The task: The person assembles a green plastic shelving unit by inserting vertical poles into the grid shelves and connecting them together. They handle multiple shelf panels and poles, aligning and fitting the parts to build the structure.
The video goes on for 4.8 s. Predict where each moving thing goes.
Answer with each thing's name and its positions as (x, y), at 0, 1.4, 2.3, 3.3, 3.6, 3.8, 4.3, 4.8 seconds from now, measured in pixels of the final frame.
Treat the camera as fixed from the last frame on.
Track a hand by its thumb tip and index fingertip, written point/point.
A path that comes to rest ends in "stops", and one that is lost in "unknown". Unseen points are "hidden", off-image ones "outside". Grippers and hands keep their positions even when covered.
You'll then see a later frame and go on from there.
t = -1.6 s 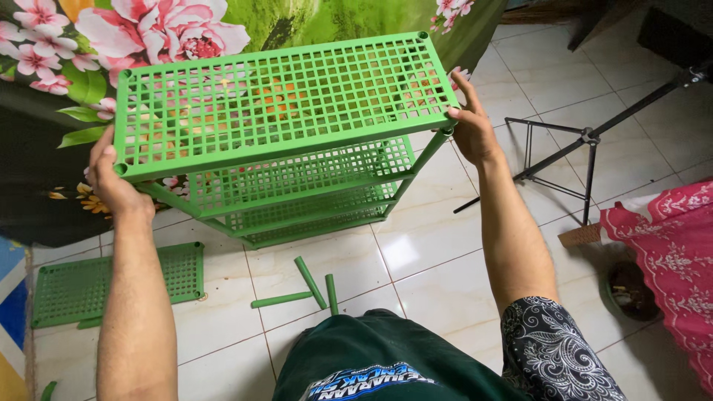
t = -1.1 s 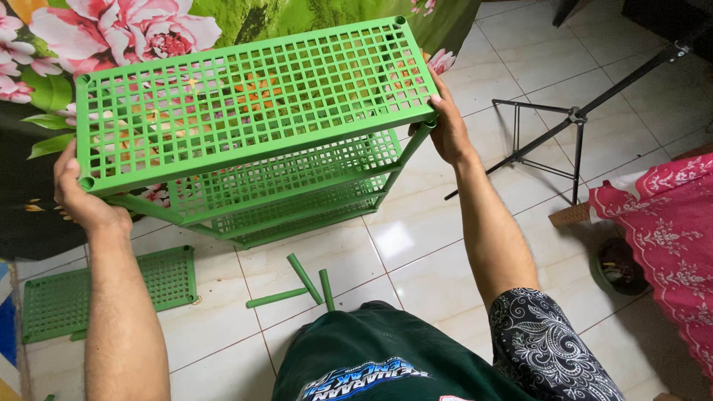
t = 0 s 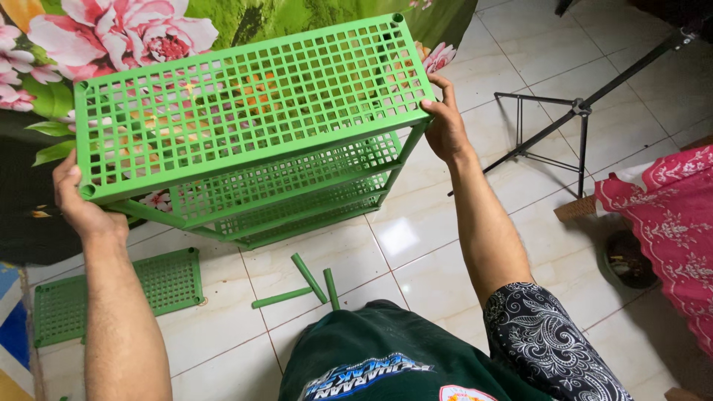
green plastic shelving unit: (267, 134) (266, 122) (275, 128) (242, 133) (210, 135) (216, 132) (229, 133) (245, 126)
left hand: (72, 174)/(77, 151) (108, 89)/(106, 85) (99, 88)/(108, 96) (101, 182)/(146, 169) (95, 184)/(122, 163) (97, 179)/(124, 163) (97, 175)/(128, 163) (117, 173)/(138, 168)
right hand: (426, 105)/(428, 80) (402, 12)/(385, 33) (403, 23)/(391, 40) (209, 35)/outside (122, 207)/(77, 175) (127, 201)/(91, 172) (128, 194)/(98, 168) outside

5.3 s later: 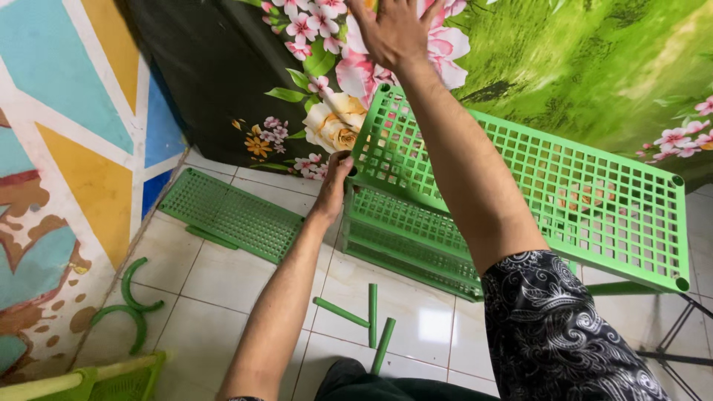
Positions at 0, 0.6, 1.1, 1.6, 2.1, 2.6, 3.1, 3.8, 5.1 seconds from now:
green plastic shelving unit: (501, 200) (516, 207) (516, 207) (516, 207) (484, 213) (489, 208) (484, 206) (476, 212) (466, 195)
left hand: (346, 164)/(351, 157) (361, 113)/(362, 98) (386, 118)/(369, 84) (577, 166)/(565, 119) (614, 188)/(590, 163) (615, 186)/(590, 163) (621, 186)/(597, 162) (615, 193)/(591, 165) (393, 118)/(381, 80)
right hand: (350, 6)/outside (356, 7)/outside (406, 70)/(439, 29) (679, 132)/outside (650, 178)/(610, 187) outside (666, 125)/(692, 108) (686, 170)/(712, 144) (664, 132)/(709, 118)

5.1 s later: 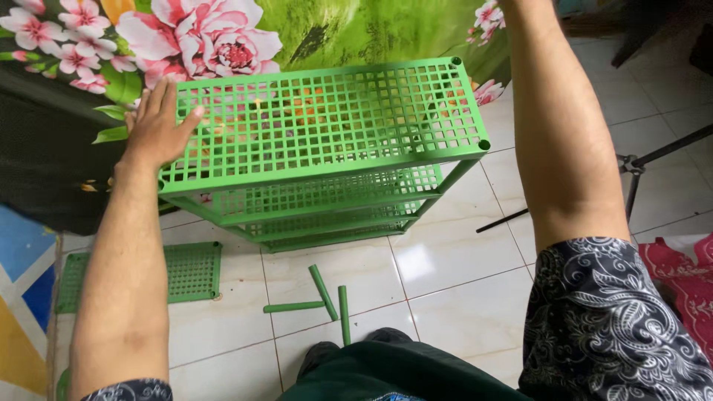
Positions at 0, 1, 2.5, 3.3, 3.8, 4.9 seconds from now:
green plastic shelving unit: (323, 150) (314, 158) (316, 166) (316, 166) (316, 171) (306, 176)
left hand: (202, 113)/(171, 80) (150, 112)/(175, 112) (157, 34)/(125, 14) (197, 141)/(139, 96) (221, 151)/(181, 115) (121, 217)/(142, 200)
right hand: (446, 8)/outside (466, 62)/(443, 76) outside (437, 138)/(457, 80) (394, 125)/(428, 80) (455, 170)/(468, 143)

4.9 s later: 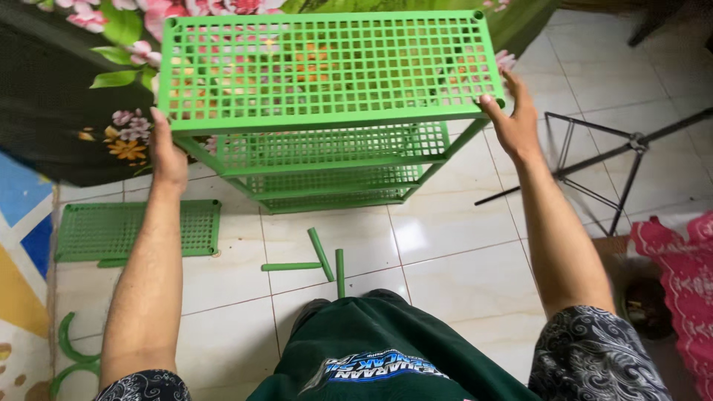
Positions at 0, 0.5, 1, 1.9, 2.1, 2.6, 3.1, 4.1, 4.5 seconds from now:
green plastic shelving unit: (331, 106) (339, 91) (342, 125) (354, 110) (362, 106) (346, 119) (339, 109) (374, 120) (385, 111)
left hand: (156, 117)/(174, 107) (238, 156)/(214, 133) (223, 123)/(217, 125) (222, 126)/(223, 125) (252, 136)/(248, 133) (197, 124)/(203, 128) (193, 101)/(191, 98) (183, 168)/(211, 158) (269, 156)/(283, 151)
right hand: (486, 98)/(501, 74) (447, 148)/(478, 131) (474, 98)/(466, 113) (493, 92)/(483, 97) (497, 83)/(491, 86) (490, 99)/(482, 105) (482, 123)/(484, 121) (347, 187)/(384, 186) (403, 163)/(412, 153)

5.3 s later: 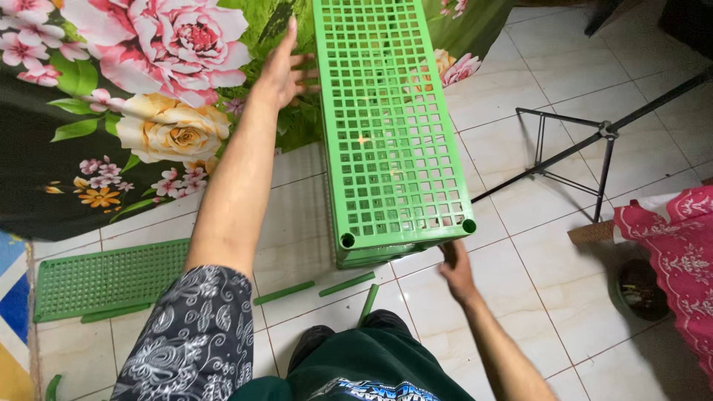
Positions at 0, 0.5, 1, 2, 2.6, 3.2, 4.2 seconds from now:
green plastic shelving unit: (390, 134) (362, 139) (337, 132) (319, 137) (308, 133) (297, 126) (307, 147)
left hand: (294, 30)/(299, 43) (290, 78)/(290, 79) (247, 224)/(233, 217) (189, 148)/(182, 142) (164, 145)/(160, 138) (155, 153)/(152, 143) (211, 215)/(197, 202)
right hand: (439, 247)/(442, 220) (474, 185)/(480, 178) (477, 140)/(467, 134) (484, 71)/(461, 87) (468, 76)/(439, 80) (453, 93)/(426, 95) (438, 159)/(424, 164)

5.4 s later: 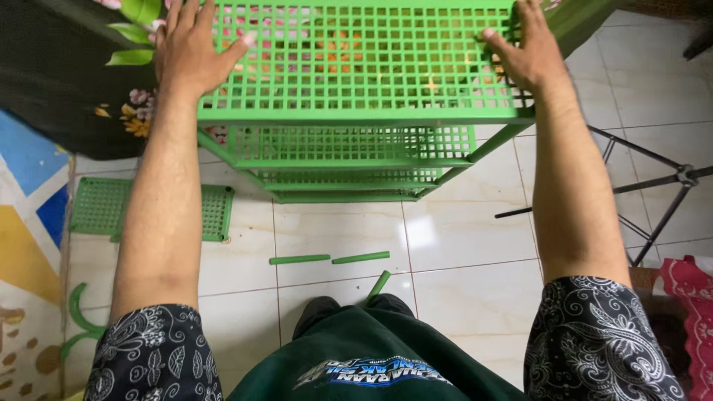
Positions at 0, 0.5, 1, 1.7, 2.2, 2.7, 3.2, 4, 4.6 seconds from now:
green plastic shelving unit: (356, 100) (336, 167) (315, 234) stops
green plastic pole: (300, 258) (300, 258) (300, 258) (300, 258) (300, 258) (275, 311) (264, 318) (191, 215) (221, 115)
green plastic pole: (361, 257) (361, 257) (361, 257) (361, 257) (361, 257) (349, 310) (331, 286) (366, 119) (336, 115)
green plastic pole: (378, 287) (378, 287) (378, 287) (378, 287) (365, 347) (357, 345) (370, 318) (479, 100) (393, 120)

